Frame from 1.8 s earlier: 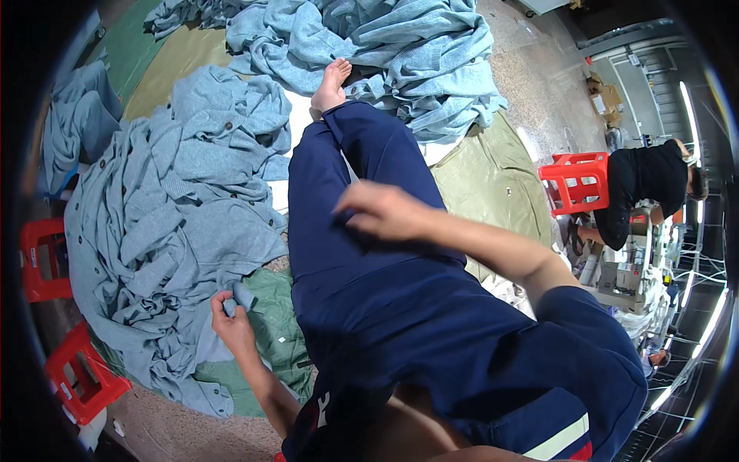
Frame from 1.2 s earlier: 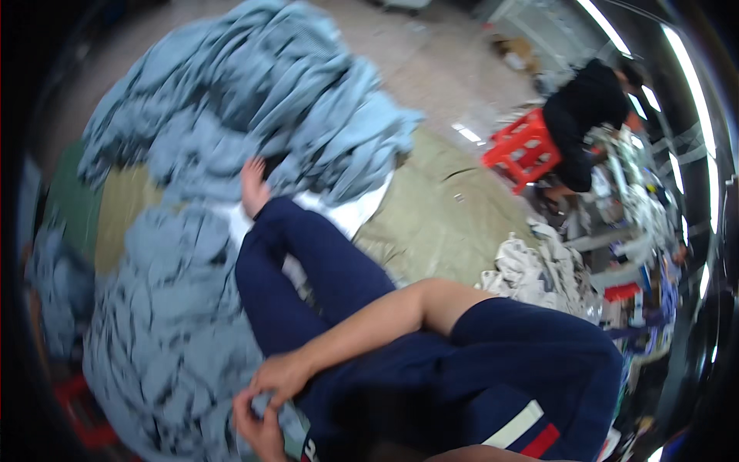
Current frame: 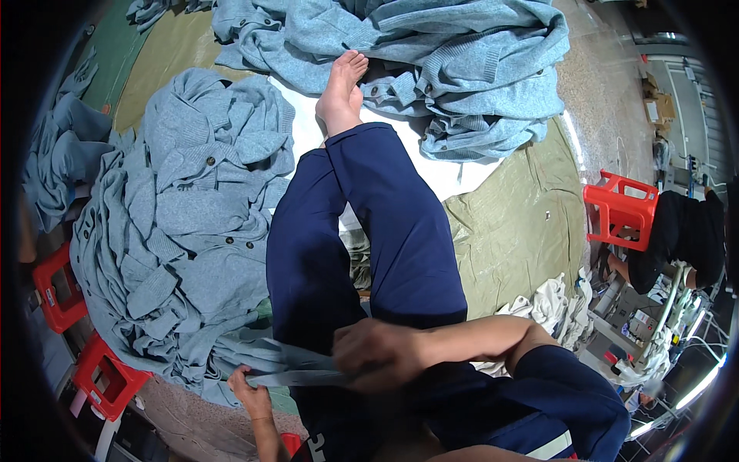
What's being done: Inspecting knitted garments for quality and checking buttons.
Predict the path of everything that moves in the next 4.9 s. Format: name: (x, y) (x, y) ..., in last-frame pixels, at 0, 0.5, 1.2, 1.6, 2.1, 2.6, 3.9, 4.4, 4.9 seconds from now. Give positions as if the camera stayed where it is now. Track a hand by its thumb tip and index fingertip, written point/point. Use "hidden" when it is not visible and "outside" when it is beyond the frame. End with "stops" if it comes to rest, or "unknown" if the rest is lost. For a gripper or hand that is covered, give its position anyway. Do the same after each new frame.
light blue knitted cardigan: (277, 360) (444, 291) (369, 222) (357, 243) (360, 240) (407, 242) stops
light blue knitted cardigan: (491, 87) (491, 87) (491, 87) (491, 87) (481, 78) (516, 76) (492, 87) (486, 96) (483, 110)
left hand: (258, 382)/(248, 371) (239, 349)/(237, 340) (245, 384)/(220, 348) (326, 374)/(321, 357) (322, 372)/(321, 356) (336, 229)/(301, 161) (411, 82)/(415, 83) (403, 82)/(407, 85) (393, 78)/(398, 85)
right hand: (357, 388)/(372, 371) (693, 244)/(689, 232) (537, 252)/(536, 250) (456, 132)/(461, 123) (497, 49)/(495, 52) (495, 28)/(497, 40) (421, 143)/(424, 136) (452, 140)/(435, 141) (449, 145)/(448, 137)

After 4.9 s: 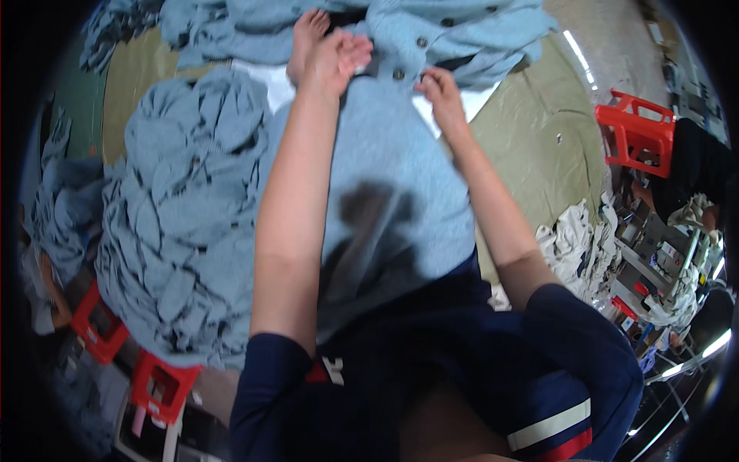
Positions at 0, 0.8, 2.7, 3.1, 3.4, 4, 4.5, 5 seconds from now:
light blue knitted cardigan: (387, 191) (349, 229) hidden outside (378, 261) (378, 251) (356, 259) (305, 249)
light blue knitted cardigan: (445, 35) (521, 128) stops
left hand: (342, 27)/(351, 31) (320, 325)/(300, 311) unknown
right hand: (423, 78)/(422, 70) (429, 228)/(427, 219) (394, 436)/(385, 457) (506, 296)/(472, 271) (474, 229)/(463, 219) (458, 207)/(453, 207) (424, 210)/(424, 202) (344, 190)/(348, 179)

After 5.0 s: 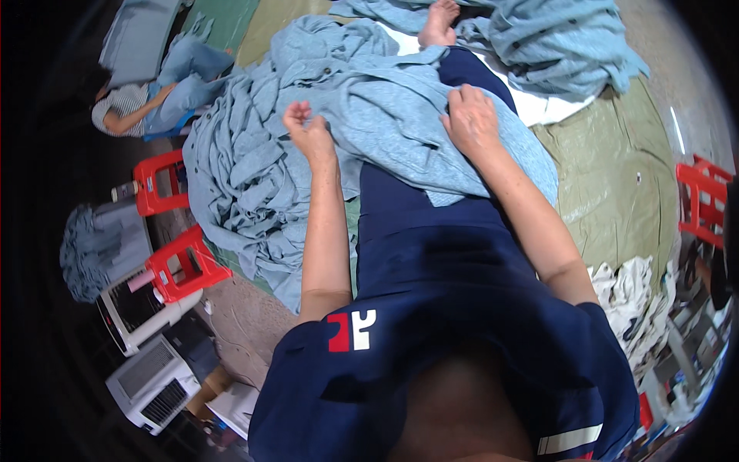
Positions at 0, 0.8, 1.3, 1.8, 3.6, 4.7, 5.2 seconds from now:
light blue knitted cardigan: (404, 127) (419, 129) (493, 218) (448, 142) (380, 130) (420, 123) (422, 114)
left hand: (324, 113)/(307, 99) (383, 132)/(384, 107) (404, 211)/(418, 184) (350, 201)/(348, 177) (184, 140)/(195, 123) (411, 175)/(411, 157) (410, 179)/(403, 156)
right hand: (450, 113)/(455, 104) (469, 106)/(458, 92) (648, 269)/(638, 241) unknown

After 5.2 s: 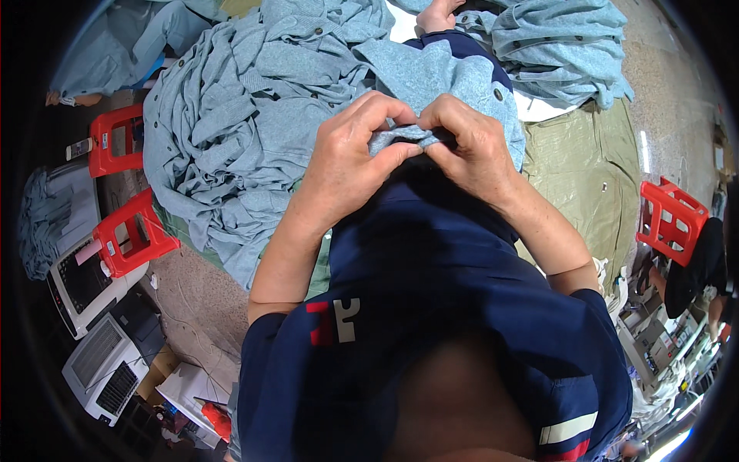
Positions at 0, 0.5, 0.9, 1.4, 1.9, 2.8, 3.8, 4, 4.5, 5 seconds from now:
light blue knitted cardigan: (439, 83) (439, 87) (425, 121) (436, 110) (423, 88) (424, 115) (427, 94) (426, 96) (429, 102) (417, 115)
left hand: (416, 148)/(412, 123) (419, 137)/(404, 130) (355, 172)/(343, 163) (390, 150)/(389, 141) (428, 164)/(419, 128) (368, 163)/(354, 156) (415, 183)/(413, 144) (415, 174)/(403, 148) (412, 171)/(397, 161) (375, 166)/(368, 157)
right hand: (431, 141)/(426, 121) (437, 137)/(443, 125) (476, 158)/(478, 149) (497, 146)/(485, 133) (450, 146)/(445, 126) (462, 159)/(455, 142) (431, 163)/(430, 151) (429, 160)/(429, 150) (428, 165)/(443, 162) (473, 142)/(471, 125)

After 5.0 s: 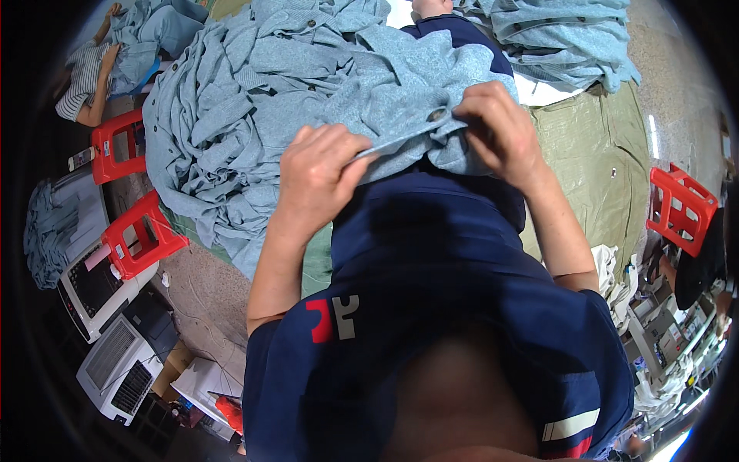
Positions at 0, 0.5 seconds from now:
light blue knitted cardigan: (410, 104) (438, 111)
left hand: (369, 159)/(361, 150) (395, 137)/(399, 123)
right hand: (471, 130)/(467, 113) (505, 142)/(503, 127)

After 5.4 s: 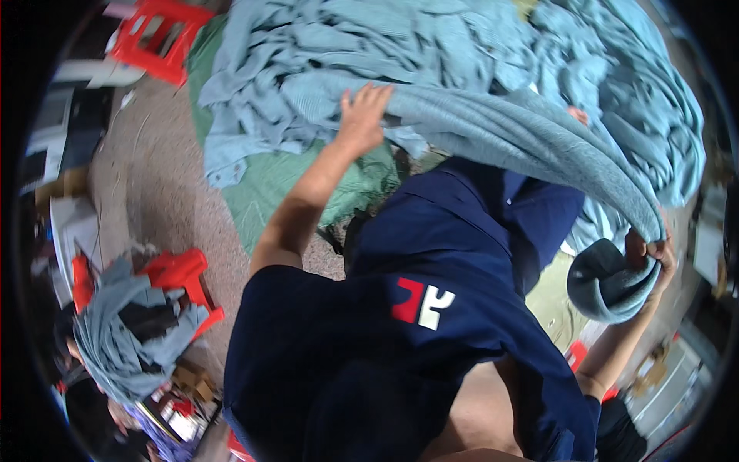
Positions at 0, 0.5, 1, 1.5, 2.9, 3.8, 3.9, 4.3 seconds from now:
light blue knitted cardigan: (520, 133) (699, 248) (668, 329) (544, 195) (502, 226) (507, 238) (518, 242) (510, 228)
left hand: (380, 124)/(394, 94) (671, 103)/(686, 107) (587, 350)/(599, 348) (484, 206)/(480, 208) (503, 149)/(523, 137) (462, 69)/(458, 65) (464, 85)/(461, 77) (399, 83)/(400, 74)

